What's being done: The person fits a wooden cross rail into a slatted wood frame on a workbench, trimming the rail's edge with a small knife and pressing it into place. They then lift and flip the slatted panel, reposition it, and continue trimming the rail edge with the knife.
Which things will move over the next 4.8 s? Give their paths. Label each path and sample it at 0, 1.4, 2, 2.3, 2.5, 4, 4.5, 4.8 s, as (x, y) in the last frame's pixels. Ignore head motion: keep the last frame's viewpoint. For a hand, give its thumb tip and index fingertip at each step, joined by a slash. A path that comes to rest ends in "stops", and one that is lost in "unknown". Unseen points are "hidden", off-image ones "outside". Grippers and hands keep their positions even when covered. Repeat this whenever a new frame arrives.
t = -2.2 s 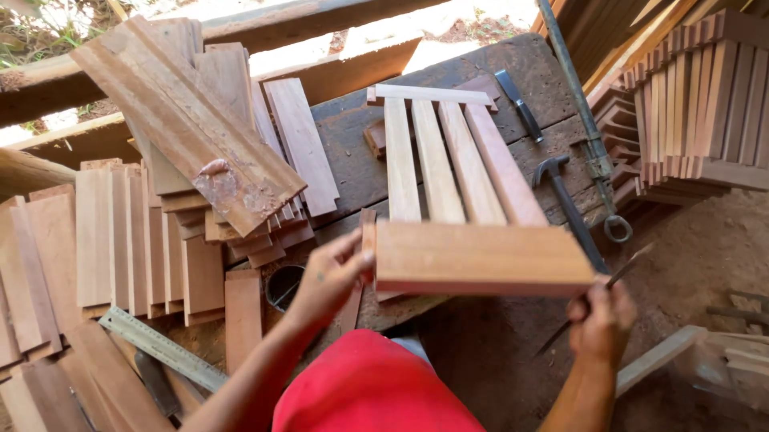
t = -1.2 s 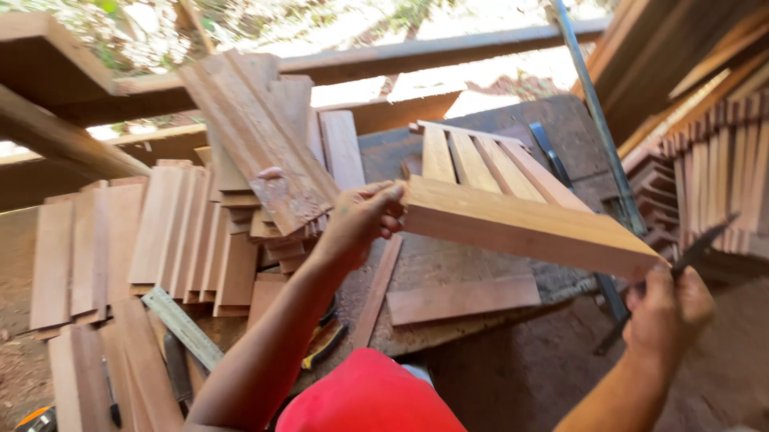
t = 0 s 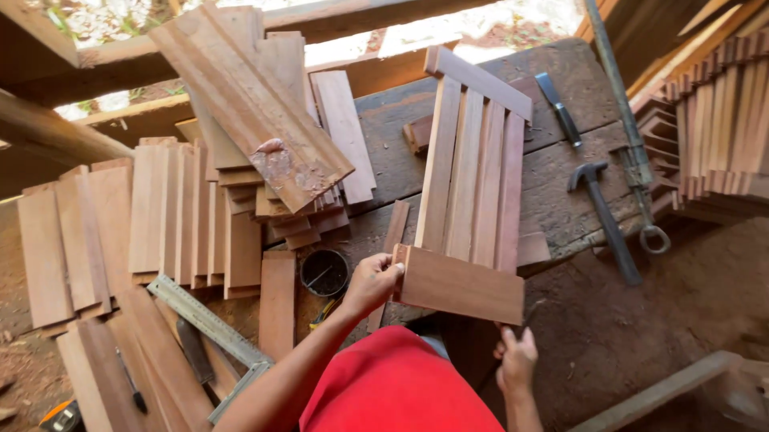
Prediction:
slatted wooden panel: (472, 186) (588, 219) (589, 206) (521, 187) (486, 191) stops
thin metal knife blade: (508, 348) (626, 382) (612, 327) (607, 306) (574, 286) (396, 244) (385, 229) (379, 219)
claw hammer: (606, 218) (606, 218) (606, 218) (606, 218) (606, 218) (600, 217) (601, 234) (581, 267)
left hand: (396, 269)/(404, 265) (523, 204)/(510, 229) (526, 196)/(522, 218) (468, 178)/(457, 197) (433, 186)/(428, 205) (386, 282)/(376, 272) (378, 265)/(368, 256) (373, 260)/(365, 249)
right hand: (507, 332)/(511, 319) (582, 377)/(599, 375) (600, 367)/(615, 351) (574, 314)/(577, 306) (548, 292)/(547, 285) (602, 266)/(619, 251) (598, 268)/(600, 266) (569, 302)/(570, 306)

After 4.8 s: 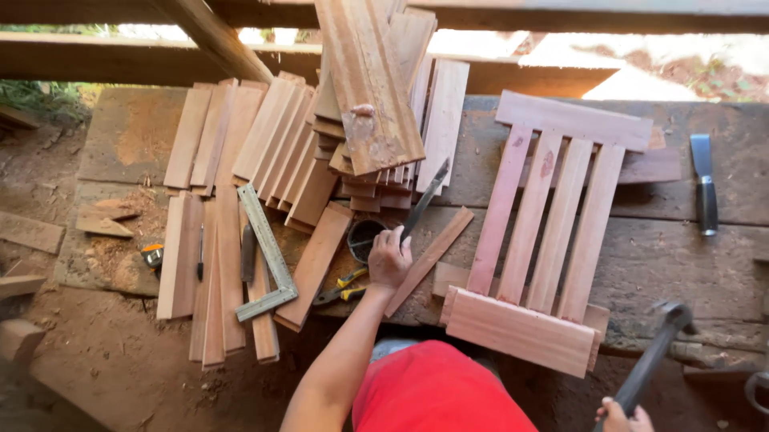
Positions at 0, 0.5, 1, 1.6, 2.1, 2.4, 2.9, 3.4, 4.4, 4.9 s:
thin metal knife blade: (422, 204) (414, 175) stops
claw hammer: (646, 366) (642, 384) outside (581, 341) (564, 332) (560, 331) (604, 351) (568, 328) (674, 295) (664, 327)
thin wooden strip: (429, 260) (429, 260) (481, 253) (517, 291) (517, 292) (518, 291) (522, 292) (520, 291) (442, 219) (426, 231)
left hand: (406, 241)/(403, 228) (428, 250)/(418, 233) (443, 278)/(446, 253) (491, 293)/(496, 283) (492, 294)/(498, 285) (492, 293)/(498, 284) (479, 292)/(483, 280) (479, 295)/(484, 283) (426, 257)/(418, 237) (451, 295)/(443, 280)
right hand: (612, 396)/(612, 401) (602, 422)/(602, 428) outside (548, 357)/(538, 368) (530, 361)/(532, 360) (523, 359)/(528, 362) (569, 382)/(564, 386) (532, 360)/(536, 367) (633, 328)/(660, 323) (586, 353)/(576, 353)

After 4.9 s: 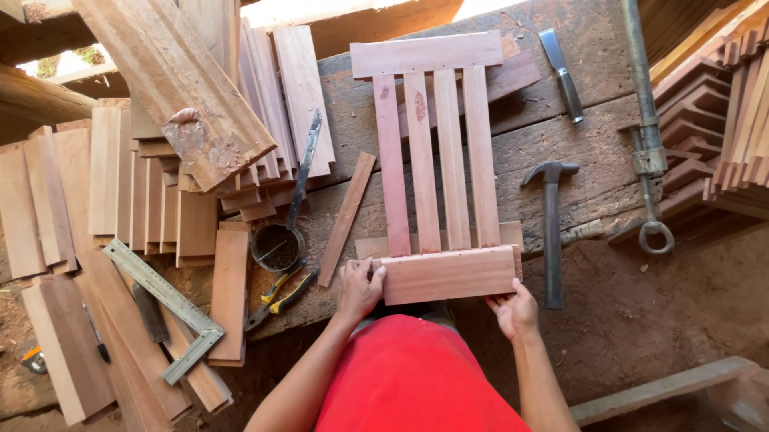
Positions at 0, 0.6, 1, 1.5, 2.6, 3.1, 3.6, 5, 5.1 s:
slatted wooden panel: (437, 168) (395, 153) (344, 113) (325, 99) (350, 101) (353, 104) (357, 107) hidden hidden
left hand: (385, 272)/(373, 260) (360, 261)/(373, 257) (355, 232)/(383, 232) (365, 205)/(388, 207) (384, 192)/(389, 190) unknown
right hand: (516, 274)/(510, 275) (444, 303)/(488, 274) (359, 266)/(394, 223) (329, 225)/(362, 179) (358, 224)/(389, 185) unknown

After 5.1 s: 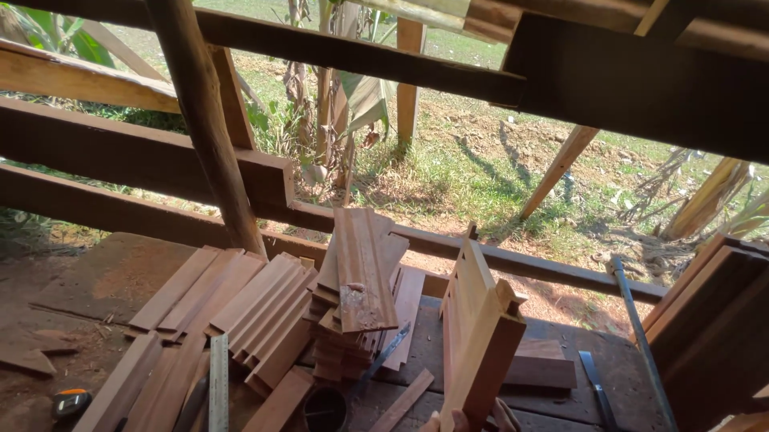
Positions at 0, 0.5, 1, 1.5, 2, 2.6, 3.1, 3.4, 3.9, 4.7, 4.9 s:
slatted wooden panel: hidden (478, 332) (475, 333) (481, 328) (485, 327) (485, 310) (485, 314) (490, 346) (497, 352) (466, 345) (471, 344)

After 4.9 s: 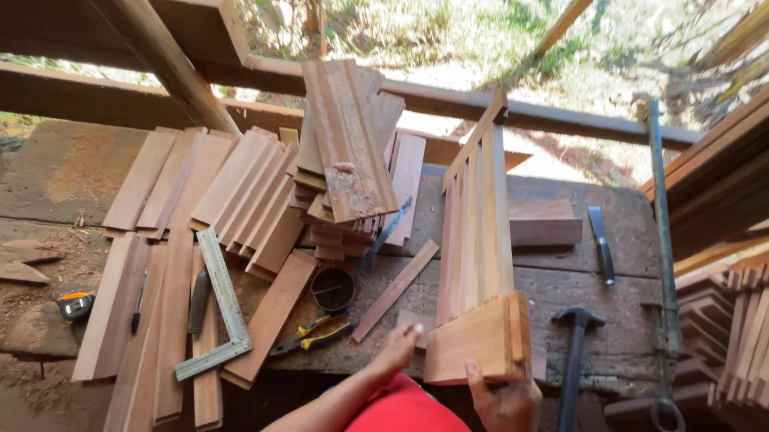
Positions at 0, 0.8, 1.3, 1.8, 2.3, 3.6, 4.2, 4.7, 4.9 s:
slatted wooden panel: (477, 240) (471, 249) (470, 249) (447, 256) (475, 201) (487, 288) stops
thin metal knife blade: (384, 233) (384, 233) (384, 233) (384, 233) (384, 233) (384, 233) (384, 233) (384, 233) (377, 252)
left hand: (416, 329)/(420, 334) (509, 256)/(481, 229) (496, 248)/(478, 214) (484, 250)/(486, 239) (502, 284)/(511, 221) (463, 258)/(450, 270) (322, 314)/(321, 306) (289, 345)/(290, 336) (243, 349)/(244, 342)
right hand: (472, 369)/(494, 364) (473, 392)/(494, 377) (472, 428)/(483, 404) (437, 382)/(421, 376) (500, 368)/(494, 347) (505, 413)/(509, 414) outside (380, 283)/(390, 274) (373, 263)/(378, 262)

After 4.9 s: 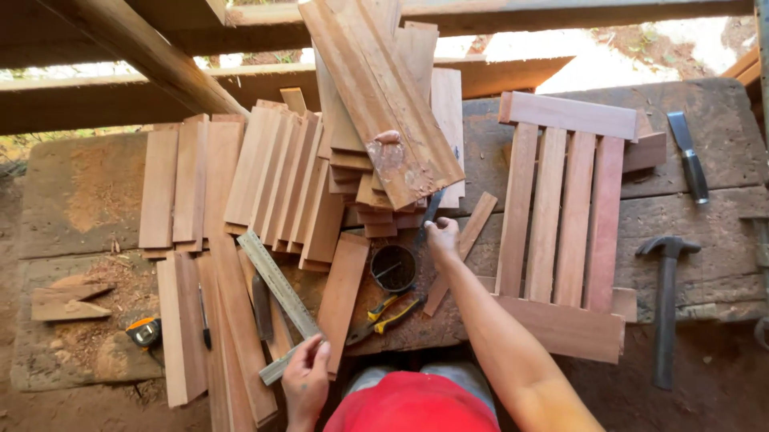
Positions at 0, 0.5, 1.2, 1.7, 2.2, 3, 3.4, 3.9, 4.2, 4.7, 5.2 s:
thin metal knife blade: (431, 211) (511, 215) (481, 186) (476, 165) (499, 160) (501, 175) (604, 277) (632, 377) (669, 386) (672, 385) (667, 390)
left hand: (326, 348)/(323, 338) (351, 318)/(347, 306) (416, 208)/(406, 194) (419, 206)/(414, 198) (416, 204)/(412, 197) (422, 210)/(418, 200) (404, 239)/(394, 245) (498, 363)/(505, 322) (520, 373)/(512, 322) stops
right hand: (429, 224)/(433, 221) (471, 247)/(472, 232) (481, 177)/(478, 176) (455, 156)/(438, 143) (444, 154)/(430, 149) (470, 181)/(450, 167) (588, 269)/(589, 250) (620, 373)/(616, 355) (623, 355)/(608, 340) (618, 353)/(602, 337) (612, 356)/(598, 340)

